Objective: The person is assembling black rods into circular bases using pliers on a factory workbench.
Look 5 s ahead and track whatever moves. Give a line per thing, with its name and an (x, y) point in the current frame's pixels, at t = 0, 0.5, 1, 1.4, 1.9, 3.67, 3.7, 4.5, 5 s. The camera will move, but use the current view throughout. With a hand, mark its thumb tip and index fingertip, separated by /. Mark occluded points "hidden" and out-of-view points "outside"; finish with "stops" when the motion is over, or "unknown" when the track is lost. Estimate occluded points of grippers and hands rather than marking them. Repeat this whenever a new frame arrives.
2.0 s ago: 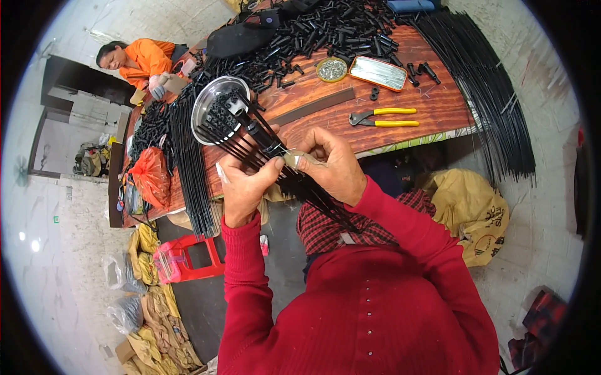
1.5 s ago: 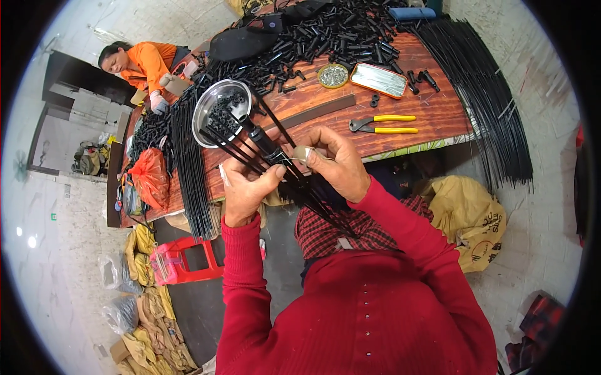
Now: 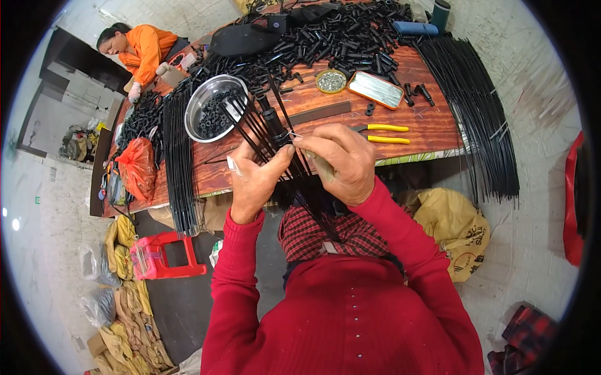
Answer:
black rod bundle wired to a plastic hub: (282, 142) (283, 137) (283, 143) (284, 149) (290, 148) (298, 133) (298, 133) (295, 134) (291, 136)
left hand: (288, 146)/(282, 134) (294, 144)/(284, 123) (292, 148)/(284, 131) (294, 152)/(288, 128) (300, 151)/(299, 136) (304, 138)/(310, 119) (303, 137)/(309, 120) (303, 135)/(307, 123) (296, 136)/(305, 120)
right hand: (313, 149)/(305, 138) (318, 143)/(310, 133) (315, 153)/(315, 142) (313, 151)/(313, 139) (313, 149)/(322, 142) (316, 97)/(296, 98) (318, 101)/(298, 100) (327, 135)/(312, 130) (371, 144)/(369, 125)

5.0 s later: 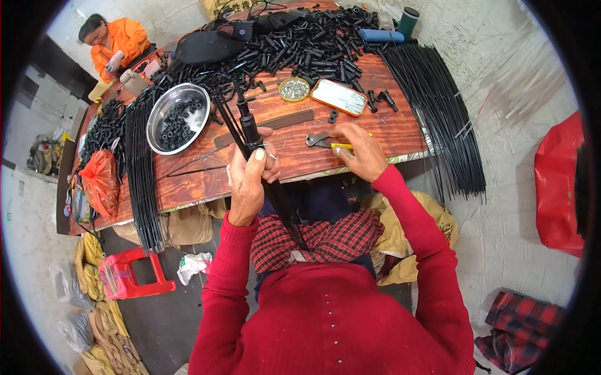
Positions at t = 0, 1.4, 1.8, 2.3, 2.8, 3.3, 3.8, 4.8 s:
black rod bundle wired to a plastic hub: (254, 147) (266, 157) (261, 159) (258, 159) (255, 158) (263, 162) (270, 159) (268, 163)
yellow-handled pliers: (338, 141) (328, 157) (321, 170) (309, 173) (309, 165) (326, 169) (335, 162) (333, 176)
left hand: (260, 147)/(269, 130) (268, 161)/(287, 145) (258, 164)/(284, 148) (252, 166)/(280, 151) (255, 164)/(276, 149) (270, 166)/(280, 150) (282, 163)/(283, 148) (279, 166)/(287, 145)
right hand: (335, 152)/(332, 133) (338, 173)/(341, 158) (319, 184)/(323, 174) (308, 185)/(317, 175) (319, 175)/(321, 163) (334, 185)/(333, 177) (342, 178)/(343, 167) (356, 175)/(356, 202)

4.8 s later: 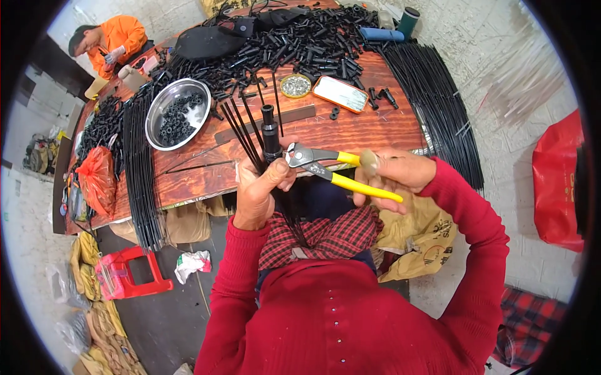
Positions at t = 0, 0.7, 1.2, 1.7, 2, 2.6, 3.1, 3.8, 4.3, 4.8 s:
yellow-handled pliers: (340, 170) (341, 156) (339, 160) (345, 164) (344, 166) (336, 160) (335, 163) (331, 167) (321, 171) (331, 175)
left hand: (286, 160)/(292, 139) (285, 160)/(290, 137) (291, 159)/(293, 138) (293, 161)/(301, 148) (290, 165)/(301, 147) (282, 166)/(288, 129) (285, 160)/(291, 135) (278, 160)/(288, 138) (272, 162)/(281, 141) (282, 166)/(291, 144)
right hand: (363, 169)/(361, 196) (363, 183)/(360, 170) (361, 186)/(356, 156) (360, 180)/(344, 178) (356, 179)/(341, 182) (341, 171)/(339, 176) (350, 173)/(341, 162) (340, 183)/(336, 176) (333, 206)/(331, 171) (354, 192)/(348, 178)

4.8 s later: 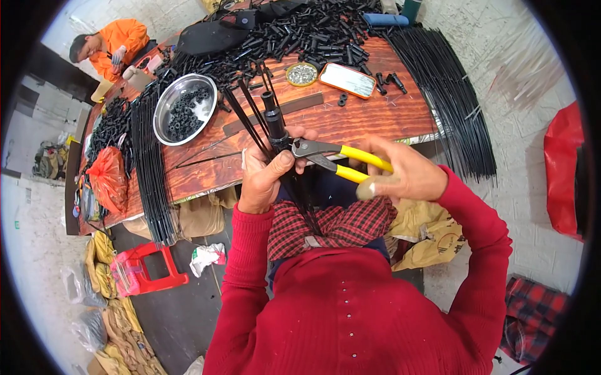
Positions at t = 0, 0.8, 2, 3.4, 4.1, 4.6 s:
yellow-handled pliers: (341, 161) (346, 172) (347, 152) (343, 156) stops
left hand: (291, 153)/(300, 131) (290, 165)/(305, 133) (284, 149)/(307, 127) (290, 153)/(297, 128) (285, 161)/(297, 123) (286, 164)/(300, 129)
right hand: (365, 178)/(359, 163) (367, 149)/(355, 207) (374, 163)/(361, 158) (365, 170)/(358, 172) (375, 171)/(368, 163) (375, 171)/(369, 159)

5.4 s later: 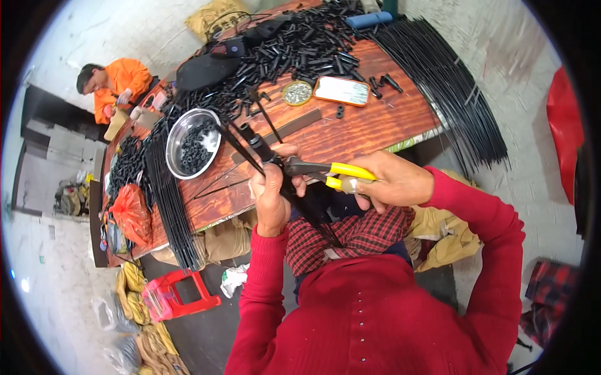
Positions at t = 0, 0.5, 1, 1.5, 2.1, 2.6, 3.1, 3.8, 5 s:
black rod bundle wired to a plastic hub: (273, 163) (268, 158) (264, 163) (280, 154) (257, 143) (260, 137) (252, 149) (276, 155) (260, 166)
yellow-handled pliers: (332, 174) (333, 161) (344, 153) (331, 97) (299, 98) (297, 84) (302, 75) (301, 123) (317, 133)
left hand: (266, 164)/(290, 147) (253, 159)/(279, 140) (253, 164)/(278, 149) (278, 155)/(286, 141) (254, 144)/(272, 135) (255, 137)/(272, 128) (245, 149)/(267, 134) (269, 154)/(288, 135) (285, 160)/(272, 148)
right hand: (352, 184)/(335, 182) (349, 173)/(334, 169) (348, 173)/(341, 166) (337, 105)/(342, 99) (311, 92)/(306, 90) (302, 85)/(300, 80) (297, 88)/(302, 95) (287, 142)/(279, 143) (305, 153)/(307, 144)

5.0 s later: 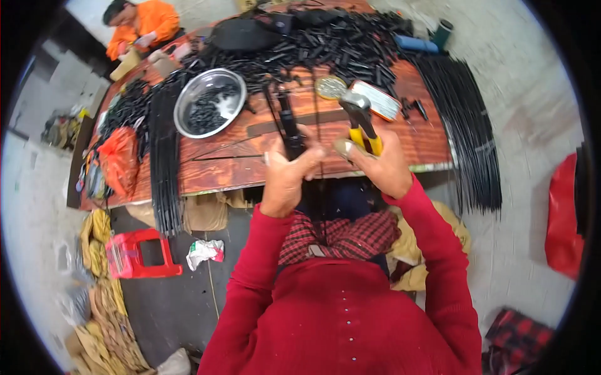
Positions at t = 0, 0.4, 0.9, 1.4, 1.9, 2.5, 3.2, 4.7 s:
black rod bundle wired to a plastic hub: (295, 148) (303, 148) (310, 143) (312, 142) (309, 141) (311, 142) (312, 142) (306, 143)
yellow-handled pliers: (364, 137) (354, 160) (357, 128) (356, 128) (343, 135) (367, 159) (364, 157) (367, 148)
left hand: (324, 151)/(311, 135) (328, 152)/(315, 138) (318, 144)/(325, 126) (324, 145)/(328, 125) (319, 145)/(325, 125) (317, 144)/(332, 130) (317, 144)/(314, 164) (300, 140)/(327, 128)
right hand: (347, 152)/(350, 144) (344, 163)/(347, 146) (337, 136)/(329, 134) (338, 135)/(327, 132) (333, 137)/(331, 129) (368, 172)/(359, 167) (365, 167)/(361, 171) (372, 158)/(375, 151)

